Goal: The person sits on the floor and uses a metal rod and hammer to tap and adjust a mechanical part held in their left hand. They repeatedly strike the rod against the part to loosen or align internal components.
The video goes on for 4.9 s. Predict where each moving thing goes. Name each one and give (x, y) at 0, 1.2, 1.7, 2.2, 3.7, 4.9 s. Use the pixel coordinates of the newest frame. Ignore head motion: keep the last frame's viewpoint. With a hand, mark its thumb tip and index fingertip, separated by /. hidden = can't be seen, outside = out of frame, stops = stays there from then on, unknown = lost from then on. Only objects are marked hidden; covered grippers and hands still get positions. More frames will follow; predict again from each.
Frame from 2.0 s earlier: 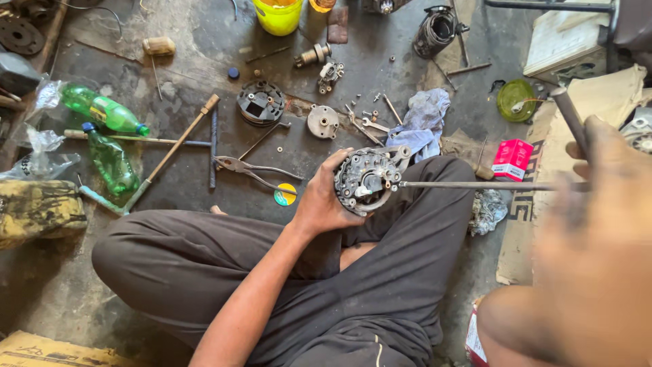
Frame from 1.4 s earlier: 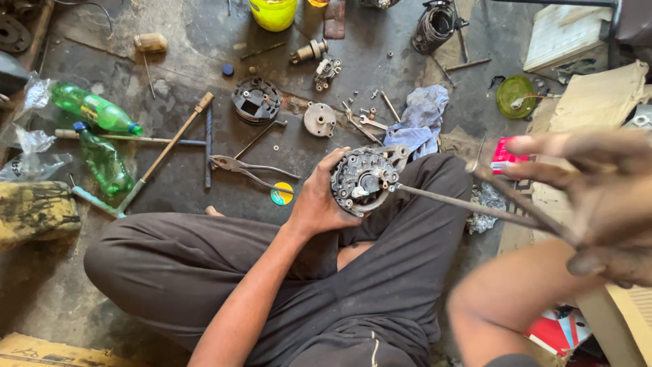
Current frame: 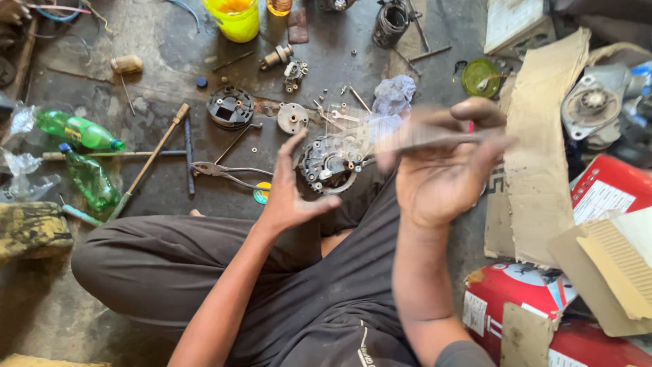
T-handle socket wrench: (428, 141) (391, 156) (394, 141) (395, 147) (236, 262) (273, 225)
left hand: (341, 200)/(301, 127) (386, 166)/(387, 150) (388, 152)/(370, 130) (363, 169)/(392, 131) (265, 240)/(238, 254) (270, 192)/(273, 198)
right hand: (493, 120)/(443, 115) (419, 94)/(401, 117) (396, 154)/(425, 98) (415, 136)/(424, 115) (360, 170)/(367, 157) (379, 85)/(383, 77)

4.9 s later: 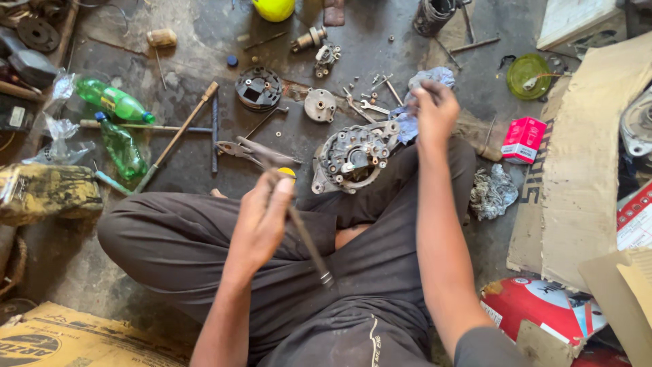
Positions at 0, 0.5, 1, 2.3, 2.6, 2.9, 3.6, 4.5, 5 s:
grey metal alternator: (354, 157) (354, 157) (361, 157) (362, 155) (364, 158) (363, 156) (362, 156) (363, 156) (370, 156)
T-handle socket wrench: (290, 212) (476, 200) (450, 189) (276, 274) (294, 262) (311, 236) (455, 214) (399, 198) (388, 201)
left hand: (290, 179)/(293, 185) (454, 225)/(469, 164) (371, 200)/(326, 137) (374, 188)/(332, 133) (375, 188)/(330, 134) (373, 185)/(328, 134) (375, 200)/(330, 135) (373, 192)/(330, 135) (369, 194)/(340, 126)
right hand: (417, 76)/(421, 68) (422, 216)/(431, 203) (391, 187)/(396, 167) (327, 273)/(311, 258) (280, 344)/(242, 331) (281, 310)/(252, 296) (641, 282)/(568, 270) (566, 197)/(496, 221) (407, 255)/(409, 223)

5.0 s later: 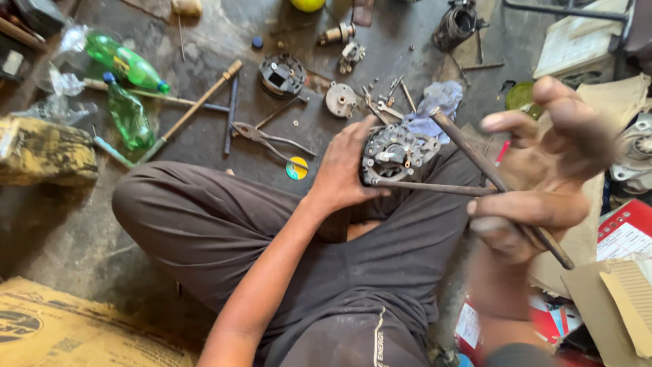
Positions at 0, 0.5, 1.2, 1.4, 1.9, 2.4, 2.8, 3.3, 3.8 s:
T-handle socket wrench: (458, 190) (446, 201) (474, 194) (488, 182) (483, 194) (484, 205) (490, 199) (472, 191) (495, 196)
left hand: (386, 191)/(371, 122) (394, 185)/(372, 127) (405, 175)/(362, 140) (409, 167)/(359, 139) (398, 179)/(370, 124) (394, 179)/(369, 123) (397, 176)/(365, 124) stops
right hand: (482, 238)/(472, 212) (465, 216)/(496, 210) (519, 208)/(508, 151) (526, 178)/(570, 156) (499, 198)/(523, 180) (565, 269)/(514, 249) (499, 198)/(507, 161) (519, 158)/(533, 146) (523, 243)/(506, 223)

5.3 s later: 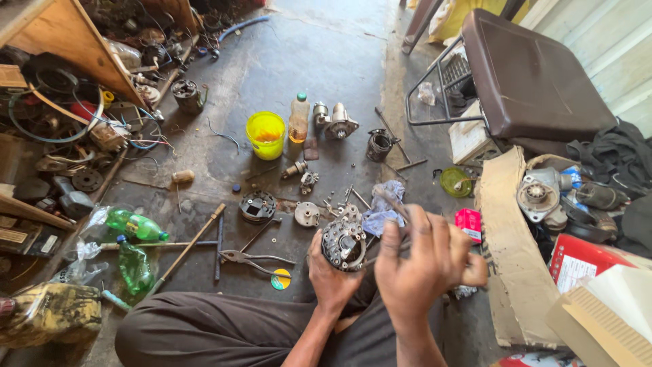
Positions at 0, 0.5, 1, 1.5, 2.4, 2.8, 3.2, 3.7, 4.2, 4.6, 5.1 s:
T-handle socket wrench: (392, 245) (404, 252) (403, 246) (397, 245) (396, 243) (401, 254) (405, 255) (413, 252) (399, 257) (396, 267) (397, 255)
right hand: (387, 216)/(406, 209) (431, 283)/(425, 271) (418, 243)/(409, 205) (404, 248)/(403, 214) (398, 199)/(425, 205) (414, 255)/(413, 254) (425, 282)/(421, 278) (432, 237)/(440, 204) (404, 233)/(427, 235) (381, 275)/(405, 242) (401, 274)/(399, 264)

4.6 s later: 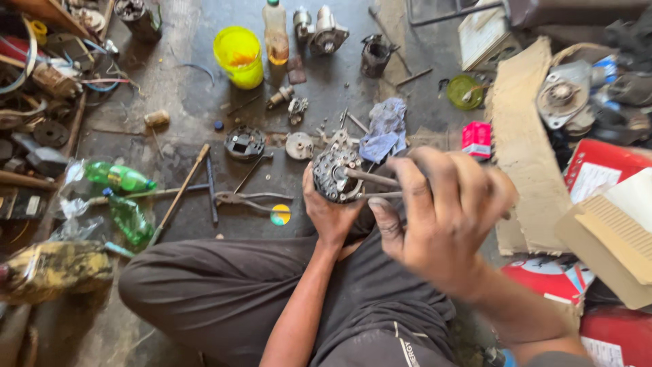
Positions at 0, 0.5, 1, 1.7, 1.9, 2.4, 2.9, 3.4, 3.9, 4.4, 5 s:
T-handle socket wrench: (389, 193) (392, 178) (403, 156) (401, 165) (407, 161) (395, 169) (395, 166) (390, 164) (408, 172) (406, 163) (390, 167)
left hand: (365, 190)/(312, 168) (359, 192)/(310, 163) (361, 189)/(310, 168) (364, 195)/(314, 153) (361, 194)/(312, 152) (373, 195)/(307, 171) (358, 199)/(303, 172) (355, 208)/(305, 165) (349, 211)/(307, 162) (350, 208)/(307, 163) (352, 203)/(306, 162)
right hand: (371, 204)/(400, 163) (396, 199)/(394, 189) (422, 153)/(419, 150) (416, 130)/(441, 136) (421, 140)/(437, 136) (395, 151)/(428, 126) (406, 145)/(417, 151) (381, 172)/(376, 155) (414, 206)/(416, 196) (409, 152)/(416, 110) (399, 117)/(428, 113)

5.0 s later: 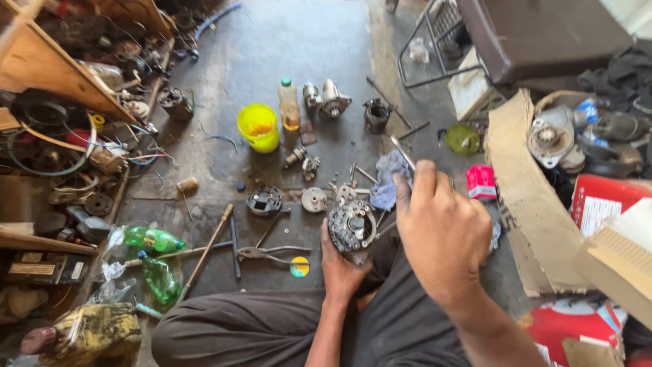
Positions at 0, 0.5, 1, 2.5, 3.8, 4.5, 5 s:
right hand: (400, 178)/(425, 173) (374, 219)/(400, 190) (418, 245)/(415, 237) (390, 204)/(403, 205) (408, 182)/(426, 183) (400, 194)/(408, 190) (441, 245)/(433, 240)

